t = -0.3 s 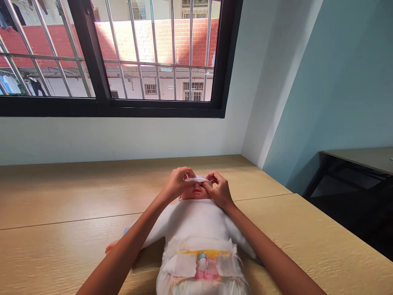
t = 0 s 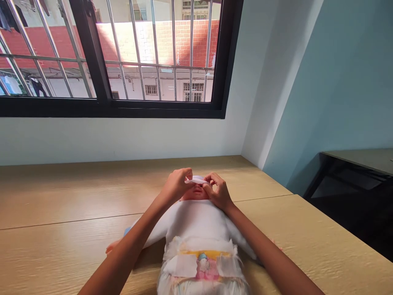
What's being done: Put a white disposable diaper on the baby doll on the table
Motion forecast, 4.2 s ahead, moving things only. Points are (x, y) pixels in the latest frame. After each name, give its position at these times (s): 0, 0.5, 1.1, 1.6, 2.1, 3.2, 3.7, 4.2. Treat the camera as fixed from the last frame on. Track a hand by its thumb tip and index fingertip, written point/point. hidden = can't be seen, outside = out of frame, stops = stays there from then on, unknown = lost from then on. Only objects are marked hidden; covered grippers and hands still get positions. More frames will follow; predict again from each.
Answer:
left hand: (194, 184)/(190, 184) (195, 184)/(182, 185) (196, 186)/(179, 196) (190, 180)/(179, 186) (189, 174)/(181, 181) (190, 174)/(186, 182) (187, 173)/(186, 184) (189, 177)/(186, 182)
right hand: (205, 186)/(204, 185) (207, 182)/(207, 184) (202, 180)/(210, 189) (208, 175)/(211, 183) (208, 173)/(212, 182) (206, 174)/(211, 186) (206, 176)/(207, 181) (208, 178)/(208, 181)

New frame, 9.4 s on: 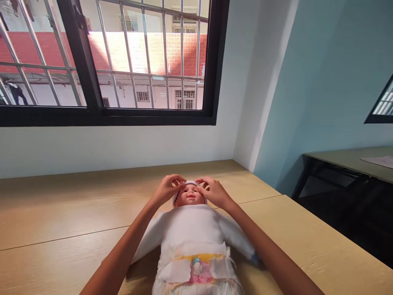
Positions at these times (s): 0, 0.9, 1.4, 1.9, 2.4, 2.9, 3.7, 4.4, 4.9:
left hand: (186, 185)/(187, 185) (188, 186)/(191, 186) (190, 187)/(189, 188) (189, 189)/(190, 188) (189, 189)/(189, 188) (188, 189)/(189, 187) (184, 194)/(180, 200) (187, 193)/(183, 200) (174, 200)/(170, 204)
right hand: (198, 188)/(195, 185) (197, 188)/(192, 186) (196, 189)/(192, 188) (196, 190)/(192, 190) (197, 190)/(193, 188) (197, 190)/(193, 187) (205, 194)/(197, 197) (201, 194)/(194, 196) (202, 201)/(199, 202)

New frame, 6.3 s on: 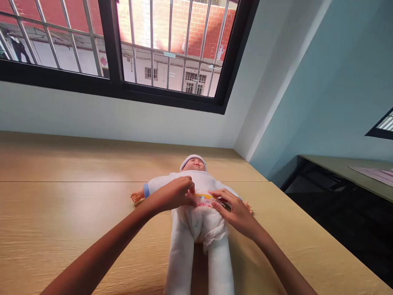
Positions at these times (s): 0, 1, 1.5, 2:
white disposable diaper: (203, 216) (189, 208) (168, 201) (199, 215)
left hand: (195, 204)/(194, 202) (187, 202)/(189, 197) (186, 178)/(184, 187) (197, 202)/(179, 201)

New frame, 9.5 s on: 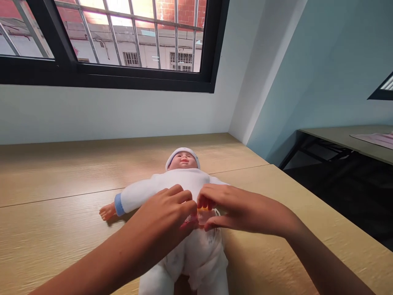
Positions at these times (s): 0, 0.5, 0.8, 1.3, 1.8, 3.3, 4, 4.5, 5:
left hand: (195, 216)/(191, 224) (196, 220)/(195, 223) (198, 219)/(198, 223) (198, 219)/(193, 228) (208, 219)/(200, 213) (215, 227)/(201, 208) (216, 224)/(203, 206) (217, 218)/(202, 199) (218, 223)/(205, 202)
right hand: (204, 228)/(207, 217) (210, 219)/(208, 220) (214, 217)/(211, 221) (228, 222)/(231, 224) (214, 218)/(213, 219) (210, 221)/(210, 218) (212, 228)/(213, 217) (212, 226)/(207, 216) (214, 228)/(221, 213)

